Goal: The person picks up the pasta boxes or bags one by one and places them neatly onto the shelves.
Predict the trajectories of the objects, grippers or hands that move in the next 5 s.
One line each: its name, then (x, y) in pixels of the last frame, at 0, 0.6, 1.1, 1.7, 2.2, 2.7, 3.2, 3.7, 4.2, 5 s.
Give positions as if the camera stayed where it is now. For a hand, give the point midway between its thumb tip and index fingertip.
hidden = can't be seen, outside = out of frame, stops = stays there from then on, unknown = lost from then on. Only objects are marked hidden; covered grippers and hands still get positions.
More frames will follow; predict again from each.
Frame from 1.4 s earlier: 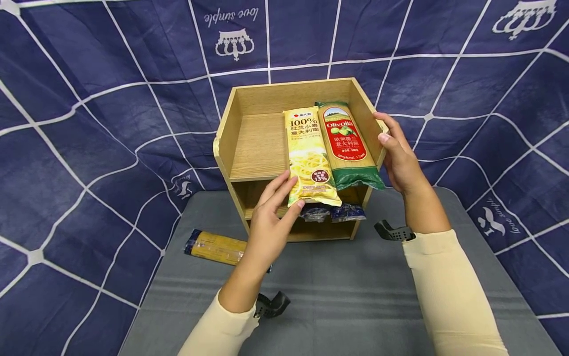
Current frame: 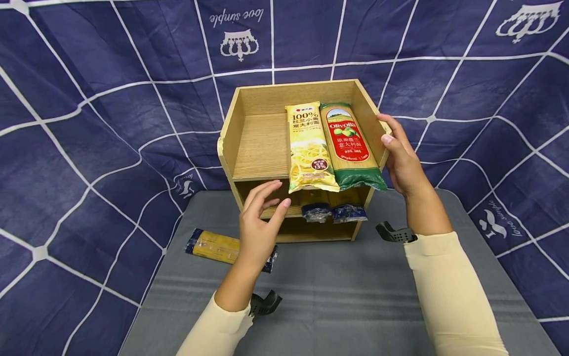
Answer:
blue and clear La Sicilia spaghetti bag: (230, 249) (230, 249) (230, 249) (230, 249) (232, 248) (232, 249) (226, 255) (217, 276) (218, 275) (233, 250)
left hand: (281, 192) (252, 221) (239, 239) (239, 244) (240, 248) (240, 254) (229, 269) (207, 287) (207, 278) (220, 248)

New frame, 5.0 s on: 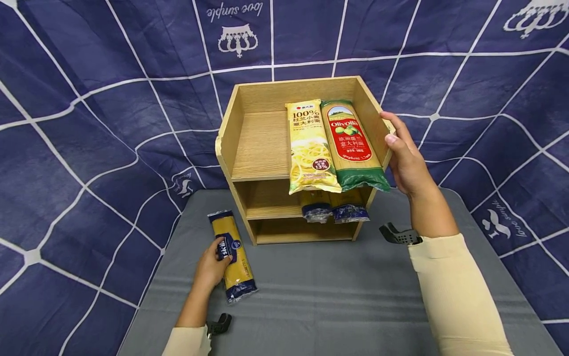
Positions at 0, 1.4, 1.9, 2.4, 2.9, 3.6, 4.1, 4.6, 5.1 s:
blue and clear La Sicilia spaghetti bag: (231, 253) (232, 251) (235, 251) (233, 252) (230, 251) (225, 250) (226, 255) (240, 254) (260, 252)
left hand: (219, 249) (231, 274) (231, 272) (230, 278) (228, 280) (226, 281) (226, 286) (236, 285) (251, 283)

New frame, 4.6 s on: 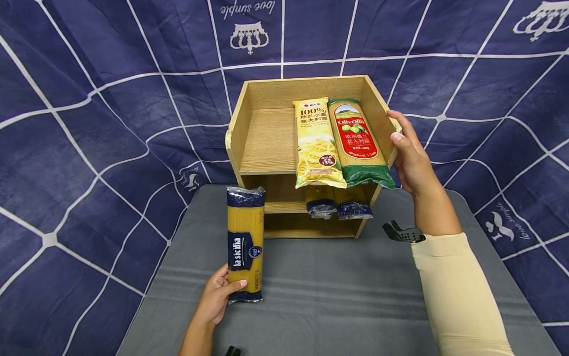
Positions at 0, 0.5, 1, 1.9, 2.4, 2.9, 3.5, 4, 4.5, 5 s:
blue and clear La Sicilia spaghetti bag: (245, 246) (265, 245) (268, 235) (279, 218) (284, 209) (288, 206) (287, 206) (290, 201) (290, 189) (290, 182)
left hand: (240, 276) (255, 275) (262, 265) (272, 242) (278, 231) (280, 227) (274, 244) (276, 237) (278, 220) (280, 209)

